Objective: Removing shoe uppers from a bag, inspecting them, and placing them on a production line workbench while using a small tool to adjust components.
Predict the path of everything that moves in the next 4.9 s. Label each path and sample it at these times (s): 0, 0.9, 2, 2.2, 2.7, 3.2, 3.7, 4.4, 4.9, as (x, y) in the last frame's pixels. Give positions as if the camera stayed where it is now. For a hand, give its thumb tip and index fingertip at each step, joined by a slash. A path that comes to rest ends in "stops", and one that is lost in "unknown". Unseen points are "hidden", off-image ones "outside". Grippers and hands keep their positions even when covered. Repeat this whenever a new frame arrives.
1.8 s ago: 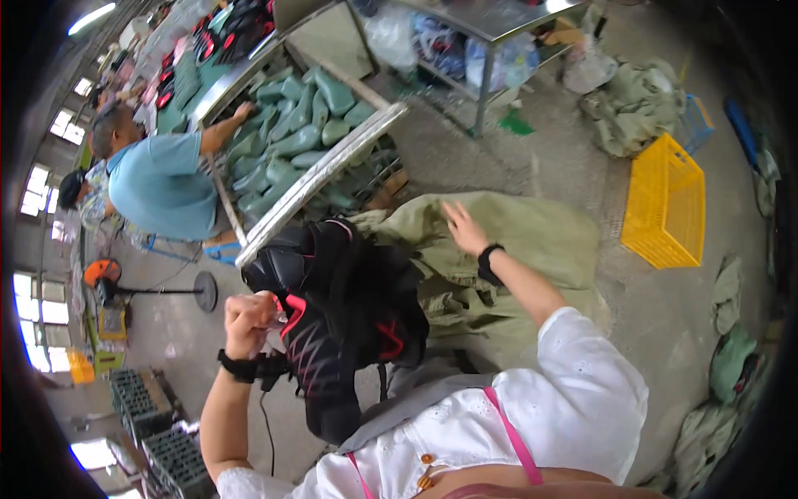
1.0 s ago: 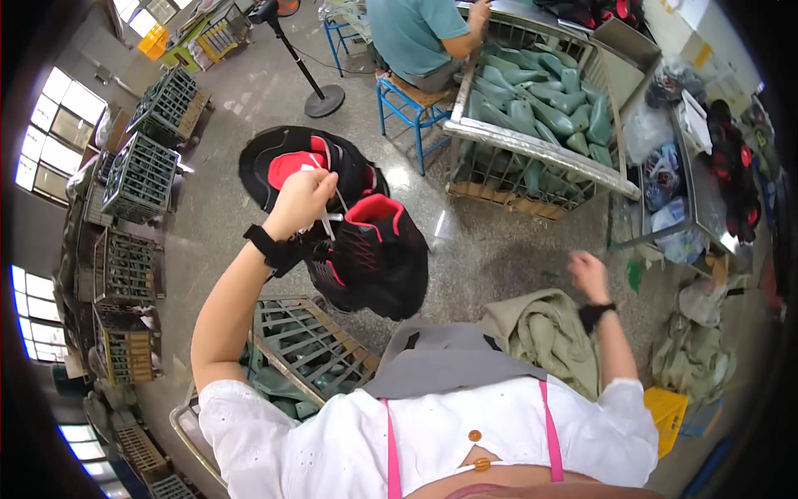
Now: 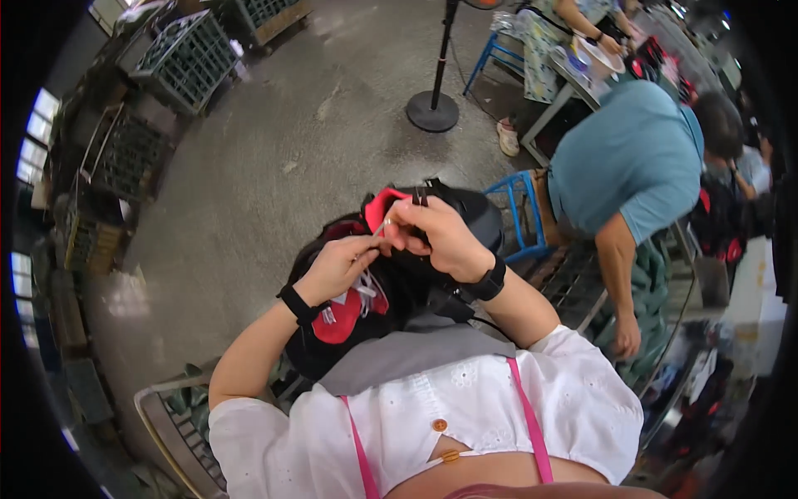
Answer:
bundle of black and red shoe uppers: (387, 274) (268, 28) outside outside outside outside outside outside outside
white tie string: (378, 235) (285, 48) outside outside outside outside outside outside outside
small black thread snips: (419, 206) (295, 32) outside outside outside outside hidden hidden outside
left hand: (377, 255)/(385, 245) (279, 55)/(279, 55) outside outside outside outside outside outside outside
right hand: (400, 204)/(394, 232) (293, 26)/(281, 36) outside outside outside outside outside outside outside

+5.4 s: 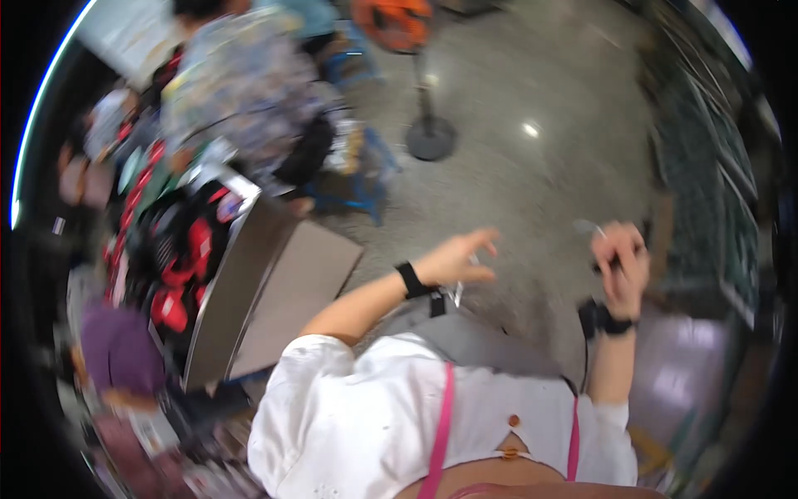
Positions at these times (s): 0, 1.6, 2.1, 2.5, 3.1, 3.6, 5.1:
white tie string: (586, 228) outside outside outside outside outside outside
small black thread snips: (620, 256) (534, 12) outside outside outside outside outside
left hand: (490, 280)/(498, 232) outside outside outside outside outside outside
right hand: (622, 236)/(615, 251) (529, 1)/(522, 10) outside outside outside outside outside

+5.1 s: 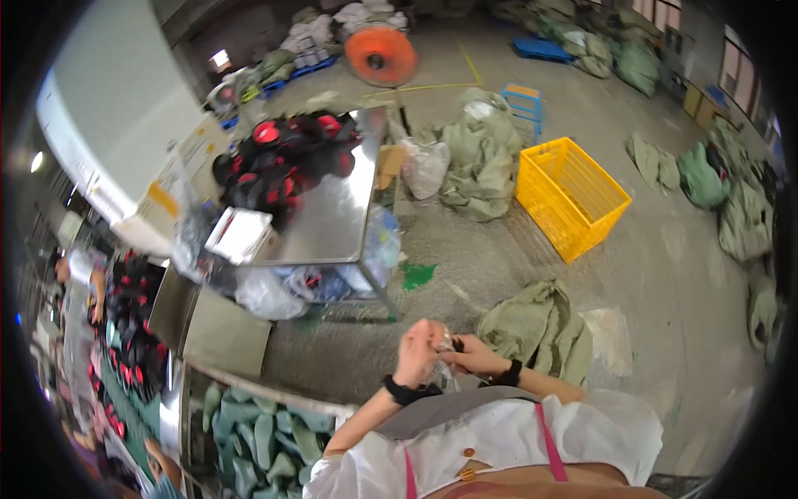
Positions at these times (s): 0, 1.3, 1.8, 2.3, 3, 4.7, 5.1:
white tie string: (444, 356) (428, 154) (434, 150) hidden hidden hidden hidden
small black thread snips: (456, 346) (448, 150) hidden hidden hidden hidden hidden
olive green woven sack: (539, 334) (539, 334) (539, 334) (539, 334) (539, 334) (511, 344) (448, 303)
left hand: (421, 322)/(430, 345) (408, 160)/(400, 154) (380, 209)/(352, 202) (380, 196)/(353, 192) (398, 175)/(374, 176) (515, 332)/(525, 342) (553, 361)/(579, 370)
right hand: (442, 357)/(441, 356) (442, 150)/(440, 152) (431, 144)/(432, 146) (435, 169)/(437, 170) (436, 186)/(437, 186) (477, 258)/(474, 268) (387, 168)/(392, 183)

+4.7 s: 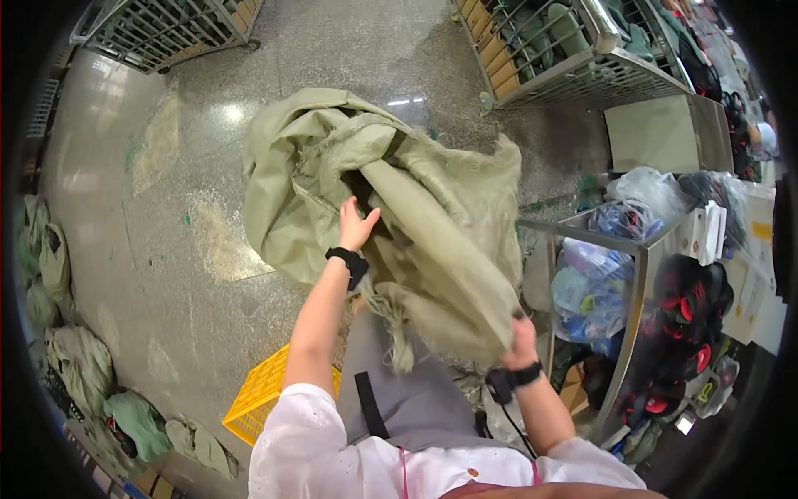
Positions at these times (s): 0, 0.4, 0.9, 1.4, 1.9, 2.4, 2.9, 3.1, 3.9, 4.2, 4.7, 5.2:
olive green woven sack: (380, 206) (495, 245) (467, 244) (396, 276) (379, 308) (420, 216) (436, 239) (416, 263) (439, 243) (433, 237) (386, 303) (463, 266)
bundle of black and red shoe uppers: hidden (426, 297) (426, 297) (426, 297) (426, 297) (426, 297) (426, 297) (365, 342) outside outside hidden outside
left hand: (395, 214)/(373, 201) (319, 178)/(277, 166) (324, 187)/(335, 185) (299, 365)/(417, 329) (241, 466)/(292, 409) (342, 255)/(356, 232) (338, 307)/(331, 290) (410, 258)/(403, 243) (238, 347)/(235, 295) outside/(120, 460) unknown
right hand: (505, 316)/(501, 299) (640, 395)/(632, 380) (644, 298)/(650, 286) (449, 254)/(445, 223) (444, 227)/(456, 203) (515, 213)/(503, 211) (568, 270)/(535, 261) (569, 331)/(527, 317) (539, 254)/(532, 250) (517, 243)/(512, 240) (461, 255)/(466, 223) (526, 270)/(539, 265)

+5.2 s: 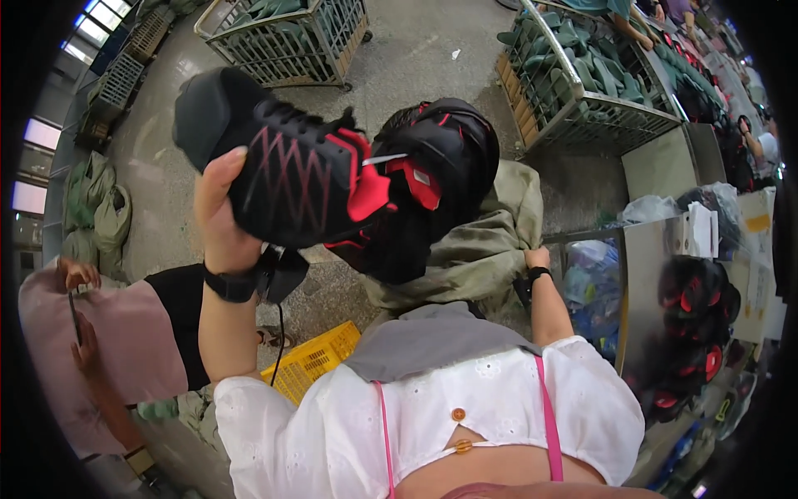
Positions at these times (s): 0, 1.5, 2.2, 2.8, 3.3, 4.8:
small black thread snips: hidden (487, 222) (518, 251) (501, 275) (473, 261) (488, 265)
olive green woven sack: (480, 243) (438, 210) stops
bundle of black and red shoe uppers: (362, 187) (485, 238) (622, 258) (613, 216) (604, 211) (638, 251)
left hand: (230, 156)/(258, 143) (366, 186)/(362, 182) (481, 242)/(478, 237) (480, 234)/(478, 240) (455, 249)/(458, 251) (470, 260)/(479, 255)
right hand: (525, 248)/(537, 248) (481, 235)/(480, 246) (514, 266)/(510, 271) (505, 267)/(492, 255) (482, 251)/(460, 259) (492, 254)/(473, 264)

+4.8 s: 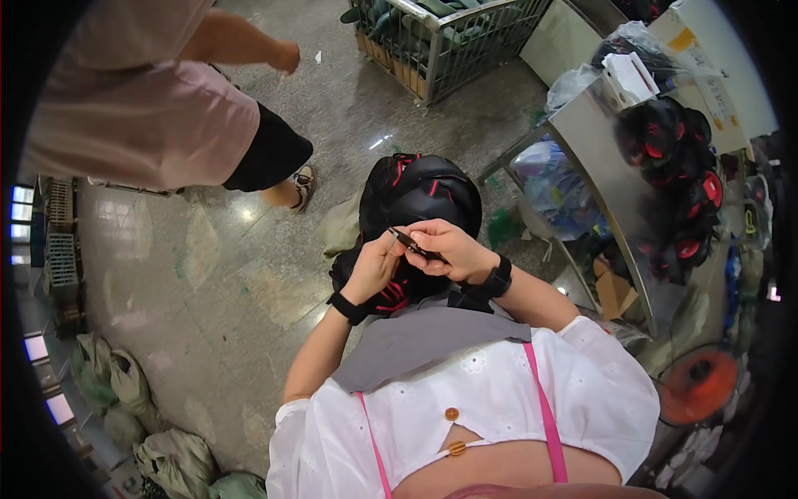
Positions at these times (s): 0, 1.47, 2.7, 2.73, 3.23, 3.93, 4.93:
small black thread snips: (415, 246) (603, 157) hidden hidden outside outside outside
bundle of black and red shoe uppers: (411, 225) (406, 126) outside outside outside outside outside
left hand: (404, 246)/(411, 236) (334, 95)/(339, 110) outside outside outside outside outside
right hand: (412, 234)/(401, 253) (599, 141)/(587, 145) outside outside outside outside outside

